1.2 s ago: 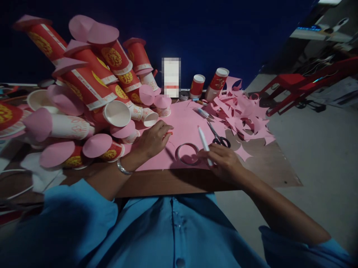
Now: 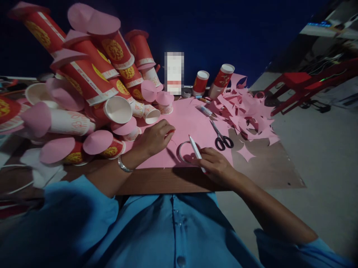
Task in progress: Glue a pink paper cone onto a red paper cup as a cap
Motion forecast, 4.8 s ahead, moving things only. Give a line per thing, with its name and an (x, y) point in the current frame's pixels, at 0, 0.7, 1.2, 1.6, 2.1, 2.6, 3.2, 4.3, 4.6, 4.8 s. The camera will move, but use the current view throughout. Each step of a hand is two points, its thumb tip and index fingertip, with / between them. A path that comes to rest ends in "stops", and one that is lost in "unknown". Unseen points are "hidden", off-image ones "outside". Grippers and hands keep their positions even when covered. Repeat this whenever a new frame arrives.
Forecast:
white marker pen: (197, 153) (245, 130) (236, 121) (221, 116) (216, 118) (217, 120) (215, 122) (211, 125) (189, 124) (181, 132)
left hand: (172, 132)/(174, 131) (177, 136)/(181, 133) (185, 159)/(191, 140) (183, 161)/(190, 137) (182, 161)/(191, 138) (181, 137)/(184, 136) (197, 175)/(204, 158) (206, 194)/(204, 159) (206, 192)/(204, 158) (206, 191)/(204, 158)
right hand: (201, 162)/(186, 159) (256, 128)/(241, 122) (250, 117)/(239, 119) (231, 108)/(222, 114) (225, 111)/(217, 116) (226, 112)/(217, 117) (222, 116)/(214, 120) (215, 117)/(211, 124) (183, 117)/(188, 126) (173, 125)/(181, 134)

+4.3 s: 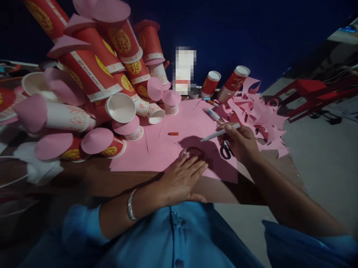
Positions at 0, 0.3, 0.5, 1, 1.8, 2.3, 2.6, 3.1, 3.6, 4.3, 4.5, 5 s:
white marker pen: (219, 132) (195, 129) (186, 137) (181, 141) (205, 138) (220, 155) (224, 172) (214, 191) (208, 194) (257, 161) (216, 139) (202, 140)
left hand: (207, 205)/(207, 167) (207, 202)/(207, 166) (207, 202)/(207, 165) (208, 202)/(207, 165) (207, 201)/(208, 164) (205, 199)/(203, 166) (209, 203)/(208, 163) (200, 197)/(208, 164) (196, 193)/(209, 163) (206, 201)/(203, 166) (205, 200)/(201, 169) (203, 193)/(200, 173)
right hand: (225, 125)/(219, 131) (190, 122)/(194, 131) (179, 130)/(185, 139) (172, 139)/(182, 142) (202, 132)/(204, 139) (220, 153)/(216, 155) (221, 171)/(216, 170) (211, 189)/(206, 185) (204, 191)/(199, 187) (230, 173)/(231, 160) (204, 166)/(201, 142) (199, 168)/(187, 148)

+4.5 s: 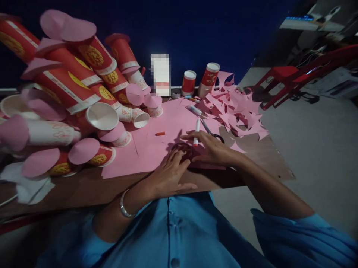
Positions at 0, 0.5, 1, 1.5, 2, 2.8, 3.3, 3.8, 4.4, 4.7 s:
white marker pen: (197, 132) (186, 136) (185, 135) (169, 132) (154, 146) (160, 146) (157, 157) (159, 177) (169, 185) (171, 186)
left hand: (196, 190)/(191, 163) (193, 184)/(189, 167) (170, 143)/(186, 134) (162, 128)/(165, 131) (164, 145)/(164, 142) (167, 146)/(169, 144) (163, 155)/(166, 152) (164, 173)/(167, 169) (170, 180)/(174, 176) (173, 181)/(177, 177)
right hand: (191, 159)/(183, 137) (188, 163)/(173, 146) (189, 164)/(176, 145) (189, 164)/(174, 132) (188, 163)/(175, 138) (189, 163)/(174, 139) stops

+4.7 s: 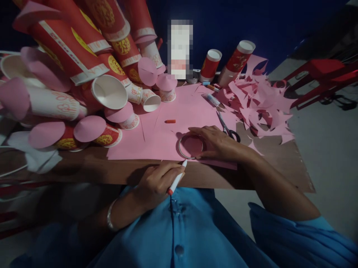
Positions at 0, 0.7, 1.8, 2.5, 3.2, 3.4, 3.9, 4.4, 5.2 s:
white marker pen: (177, 178) (184, 176) (183, 135) (155, 111) (152, 109) (156, 110) (164, 114) (166, 117) (211, 97)
red marker cap: (170, 121) (170, 121) hidden hidden (189, 108) (193, 113) (197, 112) (191, 119) (223, 103)
left hand: (180, 173)/(185, 169) (188, 171)/(191, 168) (189, 139)/(188, 137) (166, 112)/(162, 112) (161, 106)/(160, 109) (166, 110)/(162, 111) (172, 117)/(170, 115) (176, 121)/(174, 117) (183, 133)/(182, 122)
right hand: (196, 156)/(186, 131) (196, 157)/(185, 130) (194, 159)/(186, 129) (196, 123)/(188, 118) (185, 114)/(187, 113) (190, 119)/(191, 111) (196, 116)/(199, 112) (188, 123)/(192, 119) (224, 103)/(222, 102)

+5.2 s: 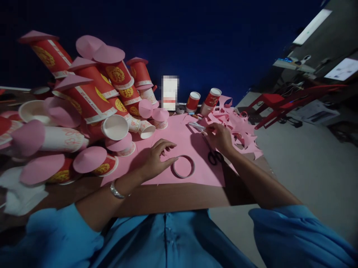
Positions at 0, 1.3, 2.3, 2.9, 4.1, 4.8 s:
metal bangle ring: (182, 167) (177, 147) (176, 147) (202, 128) (206, 126) (206, 126)
left hand: (177, 157)/(176, 147) (178, 154)/(170, 136) (176, 157)/(171, 138) (176, 158)/(174, 140) (167, 154)/(167, 142) (157, 150)/(163, 142)
right hand: (207, 129)/(206, 129) (206, 155)/(201, 145) (219, 159)/(218, 155) (204, 130)/(203, 135) (191, 166)/(190, 163) (188, 182)/(185, 170)

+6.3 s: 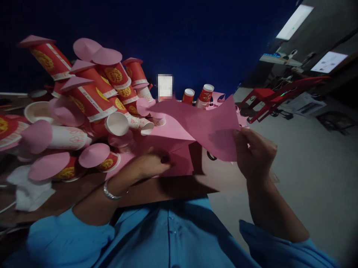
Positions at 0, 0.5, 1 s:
pink paper sheet: (199, 127) (180, 151) (175, 148)
right hand: (233, 134)/(225, 134) (193, 183)/(190, 177) (218, 150)/(213, 146)

